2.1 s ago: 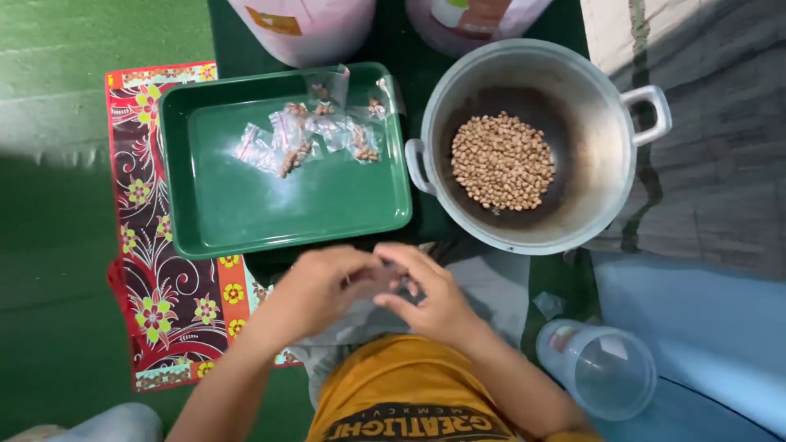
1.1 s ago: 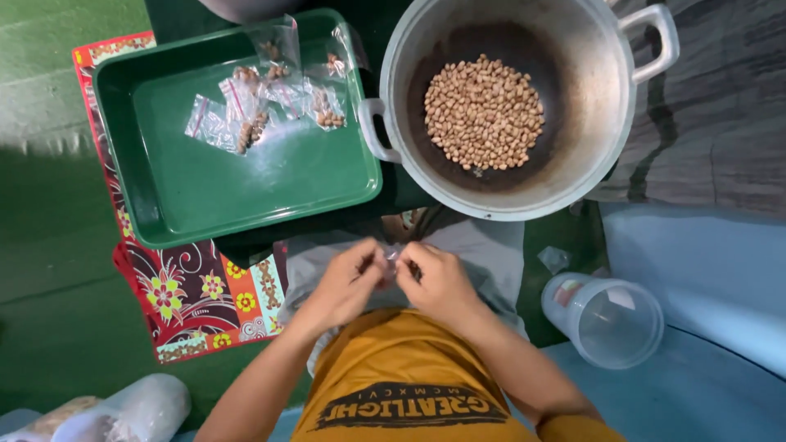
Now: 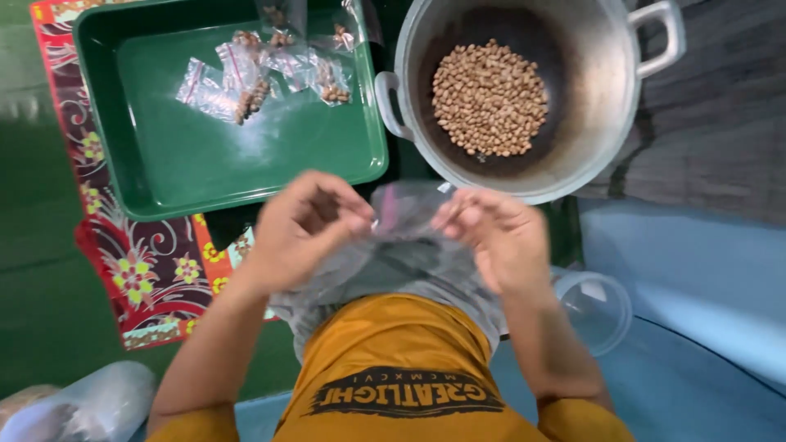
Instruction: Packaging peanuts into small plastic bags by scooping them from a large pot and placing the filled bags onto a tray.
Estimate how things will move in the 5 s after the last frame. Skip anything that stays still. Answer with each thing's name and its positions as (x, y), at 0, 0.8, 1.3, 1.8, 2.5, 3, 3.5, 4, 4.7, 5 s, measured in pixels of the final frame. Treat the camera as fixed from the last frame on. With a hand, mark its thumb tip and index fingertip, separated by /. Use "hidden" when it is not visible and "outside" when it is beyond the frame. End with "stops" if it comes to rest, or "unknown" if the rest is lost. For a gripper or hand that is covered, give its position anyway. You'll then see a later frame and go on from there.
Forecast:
small clear zip bag: (409, 209) (551, 66) outside hidden hidden hidden hidden hidden hidden hidden
small clear zip bag: (203, 88) (203, 88) (203, 91) (177, 118) (370, 244) (397, 246) (408, 259) (406, 244) (548, 116) (542, 77)
left hand: (363, 222)/(356, 198) (202, 106)/(185, 84) (215, 105)/(210, 104) (193, 113)/(184, 122) (379, 269)/(373, 225) (391, 260)/(387, 262) (405, 264)/(404, 267) (393, 260)/(391, 255) (289, 124)/(283, 94) (258, 123)/(264, 118)
right hand: (462, 210)/(465, 194) (595, 49)/(590, 40) outside outside (404, 255)/(394, 242) (408, 258)/(413, 249) (415, 258)/(415, 266) (421, 258)/(424, 212) (602, 144)/(595, 122) (579, 64)/(570, 54)

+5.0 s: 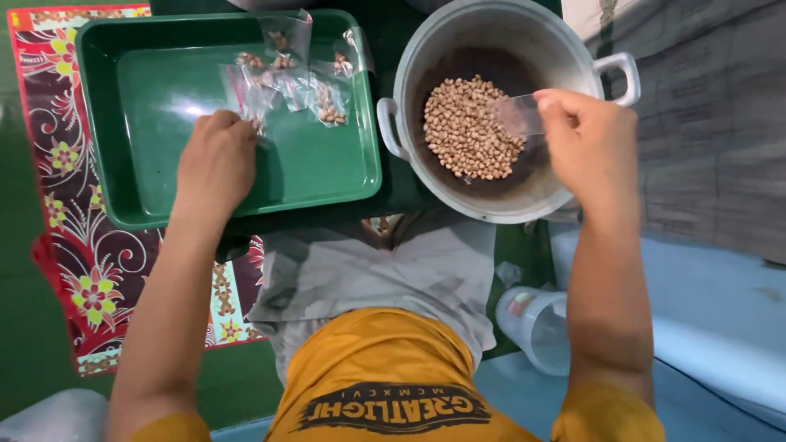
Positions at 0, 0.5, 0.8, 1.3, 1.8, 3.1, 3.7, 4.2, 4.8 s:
small clear zip bag: (519, 115) outside hidden hidden hidden hidden hidden hidden hidden
small clear zip bag: (241, 88) (250, 89) (250, 80) (293, 162) (345, 261) (380, 278) (379, 256) (395, 263) (527, 99)
small clear zip bag: (257, 125) (262, 143) (262, 143) (262, 143) (262, 143) (262, 143) (262, 143) (262, 143) (268, 129)
left hand: (250, 141)/(257, 136) (246, 115)/(231, 79) (232, 98)/(231, 91) (249, 183)/(255, 175) (338, 263)/(341, 254) (384, 278)/(378, 287) (377, 258)/(380, 256) (365, 259)/(361, 238) (257, 159)/(260, 137)
right hand: (551, 107)/(543, 98) (527, 2)/outside unknown

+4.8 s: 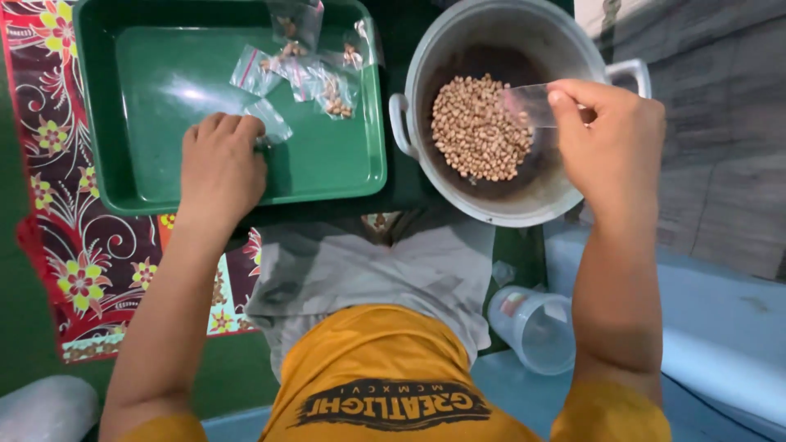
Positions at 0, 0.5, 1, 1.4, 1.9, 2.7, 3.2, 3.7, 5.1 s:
small clear zip bag: (529, 106) (514, 65) hidden hidden hidden hidden hidden hidden hidden
small clear zip bag: (267, 124) (263, 135) (251, 135) (257, 139) (404, 267) (418, 241) (402, 261) (409, 271) hidden
small clear zip bag: (255, 70) (255, 70) (255, 70) (255, 70) (255, 70) (255, 70) (255, 70) (255, 70) (255, 124)
left hand: (255, 154)/(259, 132) (272, 156)/(259, 149) (273, 159)/(263, 162) (265, 162)/(255, 157) (397, 283)/(404, 270) (414, 271)/(411, 275) (394, 276)/(395, 263) (402, 276)/(401, 267) (235, 140)/(231, 123)
right hand: (559, 102)/(557, 86) (548, 55)/(547, 40) unknown

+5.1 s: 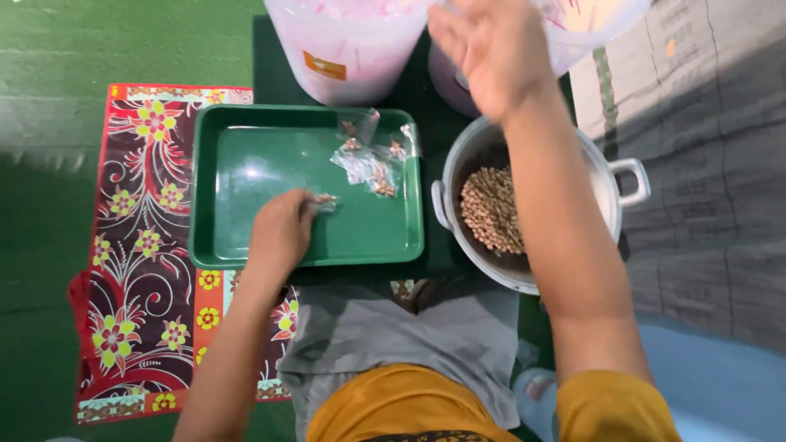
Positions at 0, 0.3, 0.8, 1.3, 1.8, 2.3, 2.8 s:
small clear zip bag: (322, 203) (361, 261) (418, 303) (432, 303) (447, 314) (441, 315) (454, 328)
left hand: (309, 214)/(309, 202) (348, 270)/(349, 258) (403, 317)/(400, 313) (438, 334)/(434, 335) (453, 329)/(448, 335) (440, 329)/(439, 320) (449, 331)/(449, 327)

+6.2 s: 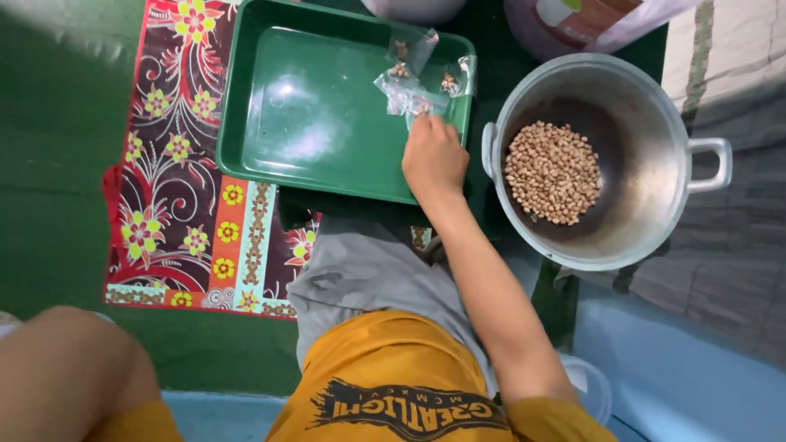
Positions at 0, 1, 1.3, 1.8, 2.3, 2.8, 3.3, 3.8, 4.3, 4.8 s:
small clear zip bag: (425, 113) (443, 265) (450, 266) (444, 268) (437, 256) (443, 257) (444, 273) (469, 276) (502, 276) (626, 160)
right hand: (414, 132)/(419, 135) (451, 285)/(453, 277) (442, 283)/(442, 270) (446, 280)/(441, 276) (437, 270)/(437, 266) (442, 273)/(437, 275) (437, 286)/(448, 295) (455, 293)/(461, 253) (512, 289)/(501, 275) (642, 166)/(644, 153)

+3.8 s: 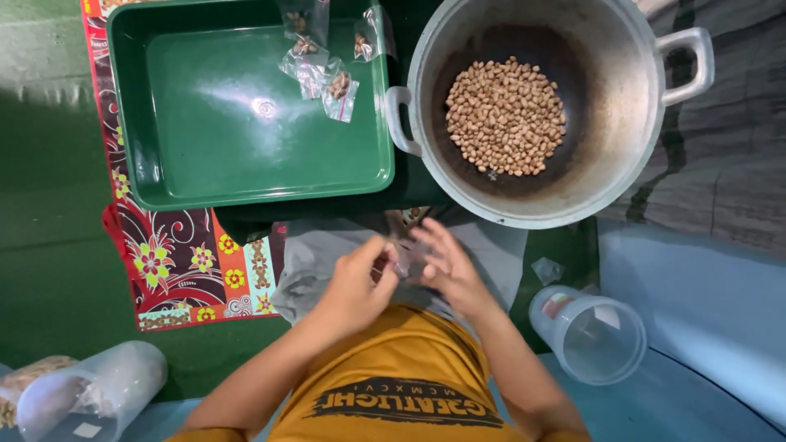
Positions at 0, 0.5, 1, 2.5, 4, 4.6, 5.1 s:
small clear zip bag: (407, 258) (431, 255) (548, 84) hidden hidden hidden hidden
small clear zip bag: (306, 64) (306, 64) (303, 48) (389, 256) (408, 255) (407, 254) (416, 262)
left hand: (394, 269)/(395, 265) (399, 261)/(406, 241) (316, 117)/(319, 62) (386, 243)/(381, 237) (407, 275)/(399, 272) (388, 268)/(395, 260) (393, 267)/(398, 249)
right hand: (417, 270)/(424, 223) (475, 256)/(463, 242) (587, 86)/(589, 67) (400, 256)/(403, 236) (412, 264)/(409, 261) (408, 270)/(417, 259) (436, 263)/(437, 254)

